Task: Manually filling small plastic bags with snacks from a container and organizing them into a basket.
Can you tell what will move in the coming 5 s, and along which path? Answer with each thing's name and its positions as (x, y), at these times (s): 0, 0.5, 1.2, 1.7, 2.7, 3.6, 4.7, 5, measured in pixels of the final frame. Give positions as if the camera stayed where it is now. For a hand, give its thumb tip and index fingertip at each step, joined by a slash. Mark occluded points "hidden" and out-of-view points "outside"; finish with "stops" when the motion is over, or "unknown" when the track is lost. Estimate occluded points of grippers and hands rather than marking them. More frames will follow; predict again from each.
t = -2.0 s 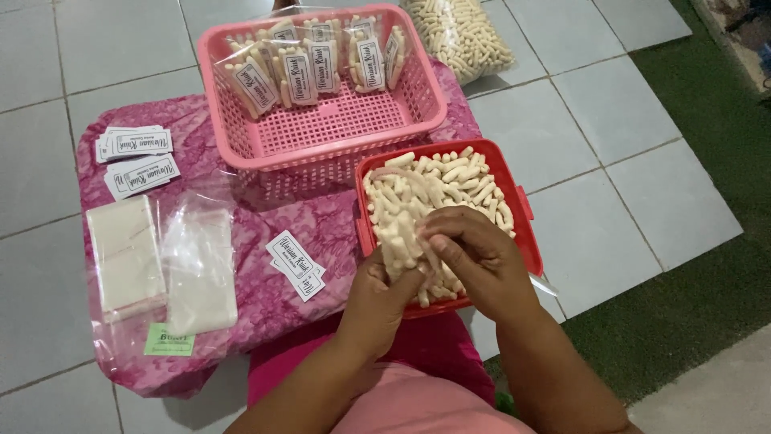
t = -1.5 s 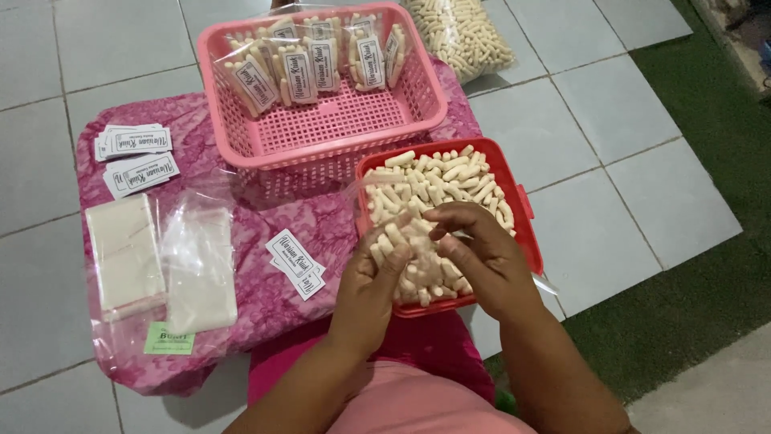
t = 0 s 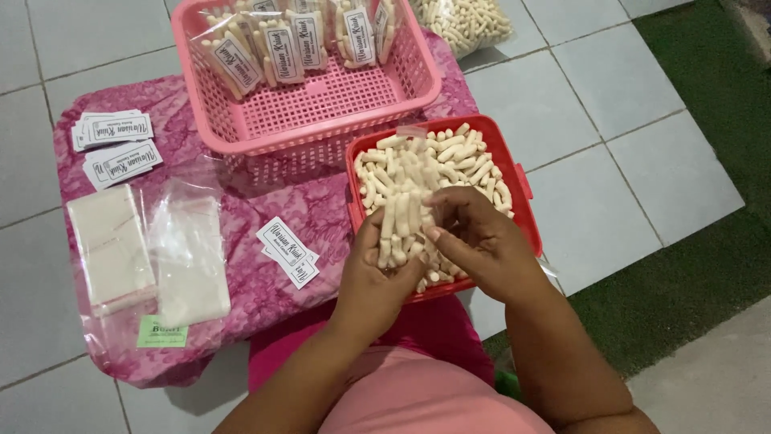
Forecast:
small clear bag of snack sticks: (406, 215) (412, 222) (413, 225) (417, 219) (422, 230) (424, 240) stops
left hand: (420, 261)/(399, 208) (410, 250)/(411, 221) (412, 242)/(414, 223) (413, 243)/(403, 214) (411, 242)/(411, 219) stops
right hand: (433, 236)/(430, 207) (437, 233)/(438, 225) (429, 239)/(437, 232) (449, 224)/(461, 195) (450, 238)/(451, 197) (445, 232)/(440, 221) (447, 235)/(444, 226) (442, 236)/(441, 212)

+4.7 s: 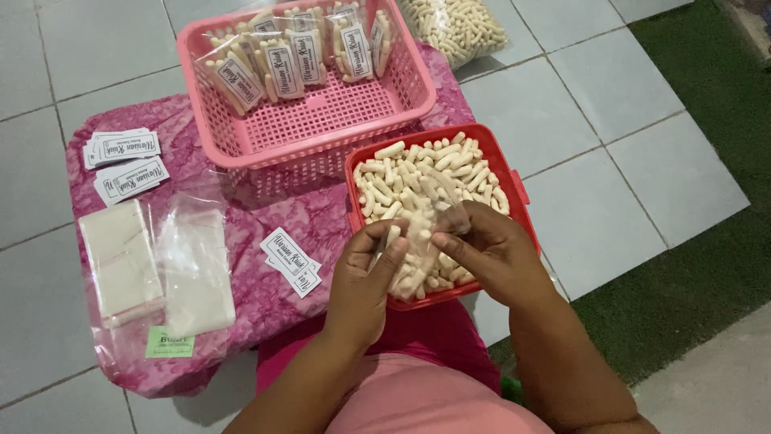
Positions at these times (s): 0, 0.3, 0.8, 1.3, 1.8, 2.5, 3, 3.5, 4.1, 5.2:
small clear bag of snack sticks: (418, 244) (419, 247) (421, 246) (417, 247) (413, 250) (396, 248) (345, 217) (362, 219) (363, 216) (381, 227)
metal spoon: hidden hidden hidden hidden (541, 273) (541, 273) (489, 239) (489, 229) (491, 229) (566, 160)
left hand: (403, 242)/(403, 225) (404, 244)/(406, 230) (412, 251)/(415, 236) (408, 247)/(412, 239) (393, 244)/(401, 233) (401, 273)/(392, 232) (357, 250)/(343, 226) (368, 258)/(346, 232) (343, 237)/(350, 225) (366, 255)/(366, 235)
right hand: (441, 239)/(438, 231) (436, 240)/(435, 217) (439, 239)/(442, 211) (434, 243)/(437, 208) (429, 247)/(426, 230) (423, 241)/(419, 224) (515, 263)/(514, 241) (526, 238)/(534, 220) (544, 209)/(529, 204) (657, 140)/(664, 129)

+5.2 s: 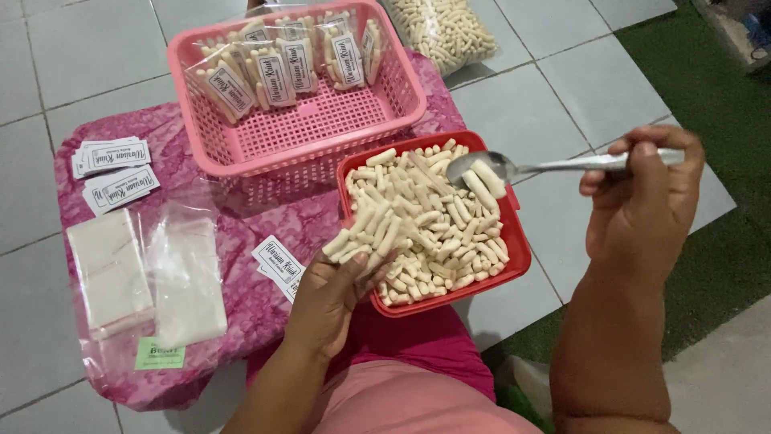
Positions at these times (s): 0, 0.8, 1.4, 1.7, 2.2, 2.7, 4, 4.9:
small clear bag of snack sticks: (376, 231) (394, 246) (403, 250) (406, 247) (404, 249) (406, 250) (409, 253) (409, 258)
metal spoon: (557, 165) (535, 178) (514, 175) (540, 137) (550, 137) (506, 169) (528, 171) (509, 184)
left hand: (361, 259)/(361, 239) (372, 268)/(387, 249) (381, 270)/(395, 256) (374, 273)/(390, 261) (376, 272)/(393, 260) (380, 273)/(399, 256) (388, 274)/(399, 255) (385, 271)/(402, 248)
right hand: (644, 146)/(650, 135) (607, 120)/(604, 101) (577, 122)/(577, 106) (631, 61)/(635, 41) (661, 66)/(655, 44) (582, 112)/(584, 89) (607, 88)/(594, 76) (581, 109)/(573, 98)

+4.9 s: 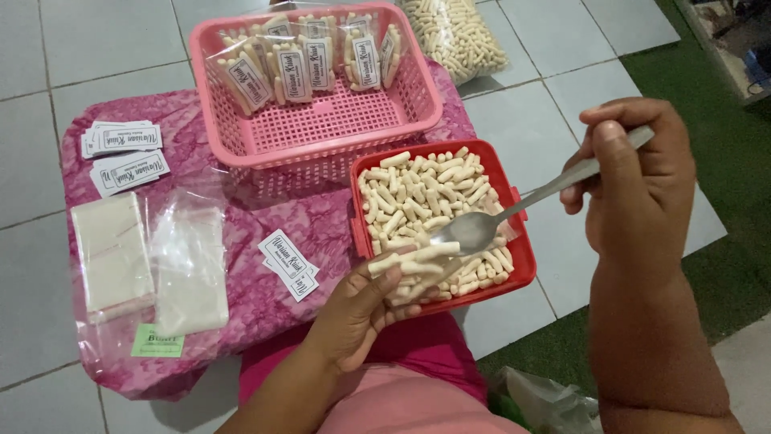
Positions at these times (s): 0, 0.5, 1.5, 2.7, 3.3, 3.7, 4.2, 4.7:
small clear bag of snack sticks: (419, 262) (418, 256) (412, 261) (389, 243) (381, 261) (375, 252) (397, 246) (390, 249)
metal spoon: (536, 195) (595, 183) (568, 210) (508, 259) stops
left hand: (395, 273)/(411, 251) (384, 267)/(404, 260) (394, 274)/(411, 257) (369, 270)/(376, 234) (384, 281)/(383, 247) (377, 278)/(356, 243) (405, 279)/(396, 274) (382, 278)/(379, 245)
right hand: (607, 128)/(600, 117) (736, 149)/(720, 120) (697, 197)/(687, 163) (501, 268)/(507, 229) (423, 271)/(412, 242) (445, 261)/(448, 208) (431, 256)/(434, 238) (417, 267)/(411, 242)

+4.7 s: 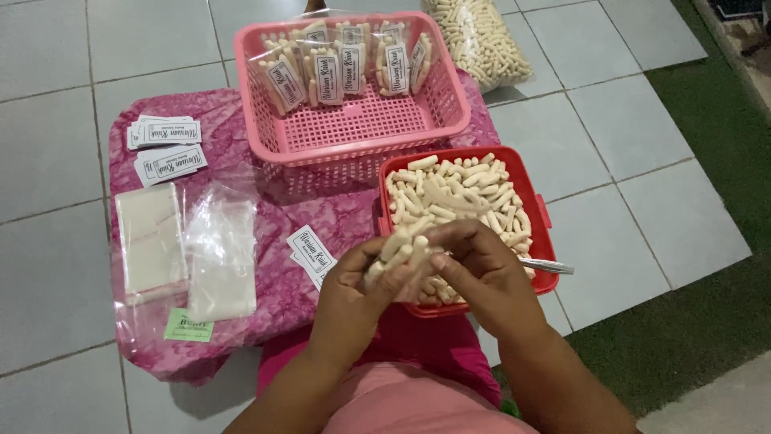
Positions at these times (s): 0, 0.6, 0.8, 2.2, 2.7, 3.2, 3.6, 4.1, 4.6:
small clear bag of snack sticks: (411, 248) (410, 254) (410, 256) (404, 256) (401, 266) (405, 274) (406, 264) (419, 300) (411, 273)
left hand: (402, 275)/(400, 245) (401, 270)/(401, 247) (402, 268)/(402, 249) (395, 286)/(396, 242) (407, 275)/(399, 255) (408, 270)/(410, 265) (414, 277)/(405, 228) (428, 303)/(429, 275) (419, 285)/(410, 259)
right hand: (437, 266)/(432, 242) (428, 268)/(422, 248) (425, 269)/(419, 249) (419, 283)/(418, 233) (417, 279)/(417, 244) (434, 274)/(443, 245) (470, 262)/(482, 238) (479, 230)/(516, 183) (446, 286)/(443, 248)

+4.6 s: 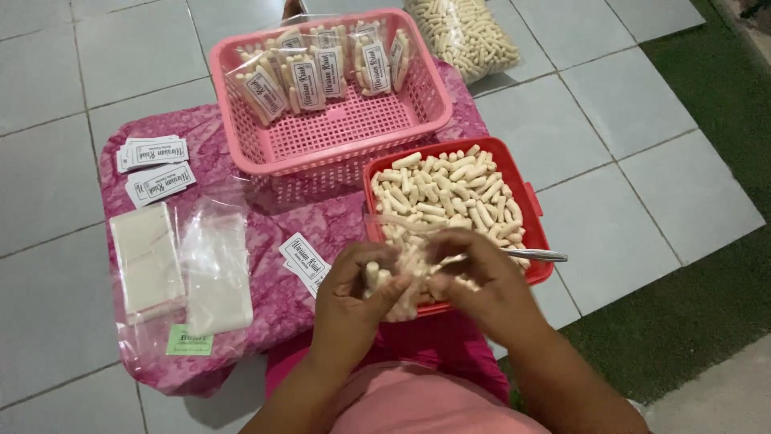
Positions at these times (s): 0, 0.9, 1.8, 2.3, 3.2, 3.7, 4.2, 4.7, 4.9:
small clear bag of snack sticks: (399, 272) (390, 258) (382, 261) (343, 277) (323, 286) (302, 287) (171, 335) (171, 339) (183, 334)
left hand: (407, 284)/(397, 259) (394, 273)/(393, 255) (373, 288)/(365, 249) (336, 296)/(327, 262) (327, 309)/(321, 272) (244, 301)/(317, 265) (125, 349)/(156, 302) (120, 354)/(149, 309) (135, 347)/(160, 304)
right hand: (435, 283)/(431, 245) (409, 301)/(412, 266) (403, 264)/(394, 235) (387, 257)/(375, 241) (351, 268)/(336, 245) (333, 312)/(333, 305) (319, 267)/(299, 256) (319, 272)/(289, 244) (316, 269)/(287, 242)

